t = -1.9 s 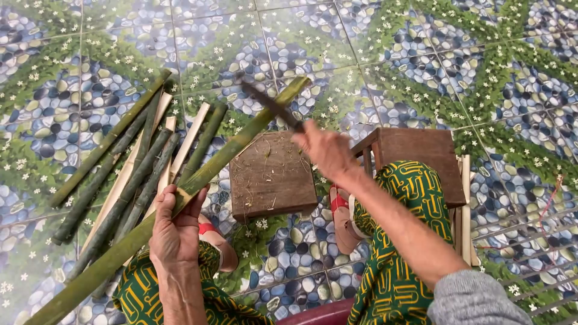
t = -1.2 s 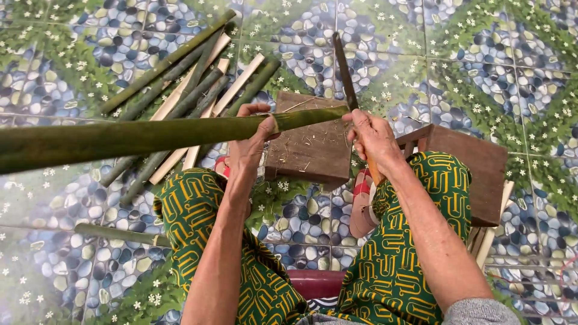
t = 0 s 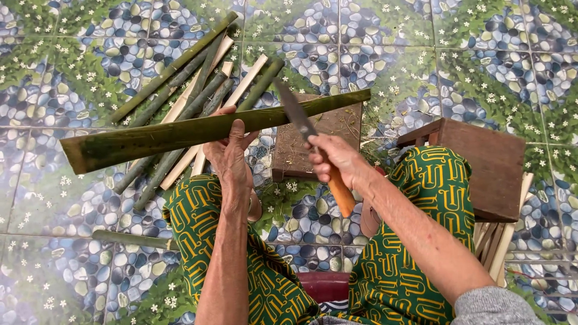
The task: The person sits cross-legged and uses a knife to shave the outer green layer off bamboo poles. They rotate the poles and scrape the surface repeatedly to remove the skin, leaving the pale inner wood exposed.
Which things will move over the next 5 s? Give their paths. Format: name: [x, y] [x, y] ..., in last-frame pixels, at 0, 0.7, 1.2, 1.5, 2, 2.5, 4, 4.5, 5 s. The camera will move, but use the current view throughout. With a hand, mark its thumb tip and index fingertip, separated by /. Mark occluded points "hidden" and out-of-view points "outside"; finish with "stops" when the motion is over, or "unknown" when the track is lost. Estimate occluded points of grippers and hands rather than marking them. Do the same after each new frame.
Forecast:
long split green bamboo strip: [230, 125] [230, 124] [230, 122] [230, 122] [236, 119] [258, 120] [341, 89] [358, 84] [394, 81]
knife with orange wooden handle: [310, 137] [335, 130] [321, 135] [316, 138] [296, 146] [219, 178] [376, 76] [392, 70] [429, 54]
left hand: [238, 118]/[232, 108] [246, 117]/[239, 106] [247, 118]/[237, 108] [246, 115]/[236, 104] [246, 120]/[233, 106] [271, 122]/[257, 115] [259, 112]/[272, 120] [268, 110]/[262, 106] [312, 142]/[302, 136]
right hand: [310, 139]/[310, 147] [332, 128]/[329, 135] [320, 135]/[319, 144] [315, 137]/[314, 146] [294, 146]/[292, 155] [240, 197]/[238, 213] [369, 84]/[366, 77] [382, 77]/[378, 69] [415, 66]/[413, 56]

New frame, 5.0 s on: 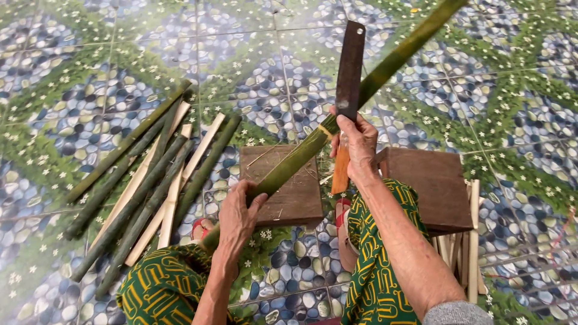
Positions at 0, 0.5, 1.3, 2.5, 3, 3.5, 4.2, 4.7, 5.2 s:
long split green bamboo strip: [326, 130] [317, 129] [322, 121] [314, 123] [313, 125] [319, 137] [301, 131] [261, 144] [342, 105]
knife with orange wooden handle: [347, 107] [342, 110] [351, 125] [340, 133] [356, 118] [347, 126] [333, 130] [316, 134] [348, 118]
left hand: [268, 194]/[257, 189] [288, 207]/[291, 208] [285, 203]/[290, 204] [279, 203]/[282, 204] [282, 205]/[284, 206] [282, 202]/[289, 202] [217, 180]/[219, 171] [175, 187]/[173, 180] [250, 179]/[246, 165]
right hand: [338, 118]/[335, 109] [335, 117]/[330, 108] [348, 119]/[341, 113] [336, 126]/[328, 121] [344, 110]/[340, 110] [335, 113]/[341, 118] [323, 118]/[328, 127] [311, 122]/[311, 131] [330, 118]/[330, 115]

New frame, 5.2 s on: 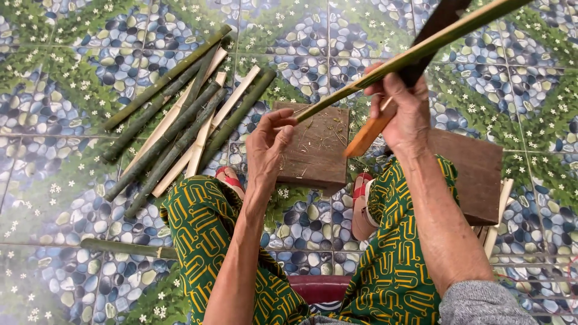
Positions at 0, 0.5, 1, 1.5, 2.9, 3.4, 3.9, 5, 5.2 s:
long split green bamboo strip: [406, 60] [150, 156] [153, 163] [158, 169] [127, 176] [134, 173] [151, 167] [106, 180] [109, 181]
knife with orange wooden handle: [408, 77] [294, 109] [319, 167] [289, 172] [264, 180] [278, 174] [313, 148] [269, 173] [265, 181]
left hand: [293, 125]/[289, 111] [180, 124]/[167, 115] [60, 171]/[76, 143] [49, 185]/[90, 178] [39, 191]/[93, 166] [41, 191]/[88, 167] [39, 190]/[97, 165] [38, 193]/[108, 169] [42, 188]/[107, 168]
right hand: [389, 73]/[388, 71] [295, 118]/[287, 109] [314, 159]/[319, 165] [281, 164]/[283, 175] [260, 177]/[263, 191] [272, 166]/[274, 178] [307, 141]/[307, 152] [266, 167]/[273, 185] [261, 178]/[270, 194]

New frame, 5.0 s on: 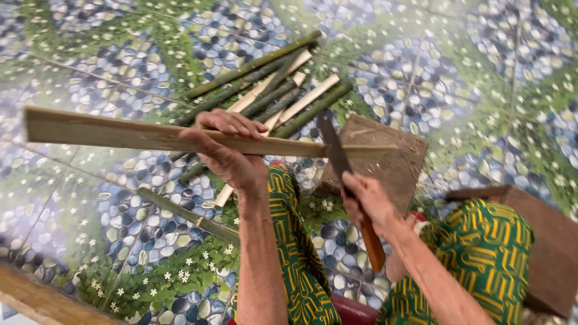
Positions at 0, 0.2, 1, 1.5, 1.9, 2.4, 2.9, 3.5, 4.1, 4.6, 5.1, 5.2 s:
long split green bamboo strip: [230, 143] [235, 145] [284, 118] [239, 111] [292, 119] [294, 120] [276, 119] [279, 142] [279, 131] [275, 140] [275, 138] [276, 134]
knife with orange wooden handle: [346, 181] [341, 187] [373, 181] [389, 178] [387, 176] [357, 174] [371, 167] [387, 146] [415, 139] [389, 138] [397, 136] [408, 138]
left hand: [183, 137]/[232, 133] [189, 134]/[234, 132] [310, 131]/[299, 117] [293, 123]/[280, 114] [278, 111]/[274, 106] [285, 112]/[279, 109] [301, 118]/[297, 118] [340, 150]/[326, 142] [323, 133]/[311, 129] [339, 148]/[326, 140] [338, 145]/[325, 139] [334, 142]/[322, 137]
right hand: [345, 174]/[345, 193] [338, 183]/[341, 201] unknown

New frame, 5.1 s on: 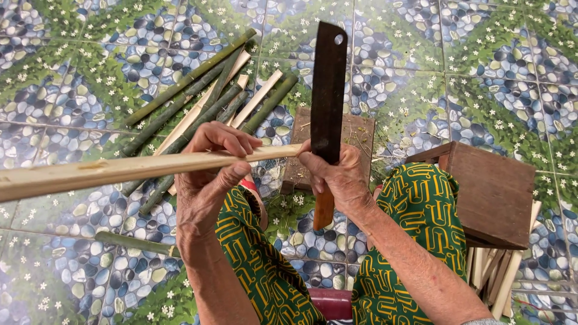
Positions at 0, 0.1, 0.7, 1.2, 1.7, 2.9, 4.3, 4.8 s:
long split green bamboo strip: [194, 162] [195, 157] [190, 142] [187, 137] [196, 136] [233, 138] [211, 144] [205, 167]
knife with orange wooden handle: [326, 128] [336, 128] [333, 141] [315, 167] [312, 169] [330, 166] [313, 172] [319, 195]
left hand: [250, 159]/[243, 153] [247, 156]/[239, 151] [224, 135]/[220, 133] [213, 129]/[209, 127] [211, 127]/[207, 125] [211, 137]/[201, 132] [219, 145]/[210, 140] [232, 171]/[232, 163]
right hand: [299, 155]/[301, 150] [306, 150]/[307, 146] [327, 135]/[320, 138] [308, 154]/[303, 162] [309, 155]/[304, 165] [326, 155]/[325, 168] [310, 163]/[311, 178] [318, 183]/[318, 198]

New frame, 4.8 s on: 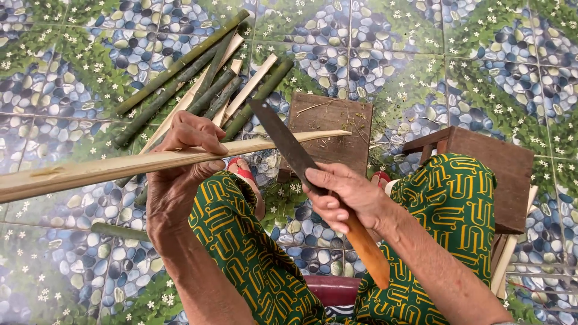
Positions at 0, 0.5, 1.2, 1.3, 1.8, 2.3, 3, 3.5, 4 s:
long split green bamboo strip: [190, 156] [186, 143] [170, 124] [172, 127] [187, 133] [188, 133] [180, 118] [220, 116] [233, 117]
knife with orange wooden handle: [313, 182] [315, 170] [296, 160] [309, 147] [313, 98] [330, 101] [330, 136] [351, 148] [354, 147]
left hand: [219, 159]/[219, 151] [217, 144]/[212, 140] [205, 117]/[202, 110] [206, 117]/[204, 110] [237, 127]/[235, 120] [233, 127]/[233, 121] [197, 114]/[193, 105] [197, 115]/[190, 106] [200, 120]/[191, 110]
right hand: [312, 170]/[311, 186] [311, 164]/[307, 181] [296, 148]/[293, 162] [303, 139]/[300, 148] [282, 123]/[285, 115] [308, 106]/[304, 120] [327, 122]/[324, 124] [346, 133]/[341, 141] [352, 134]/[345, 141]

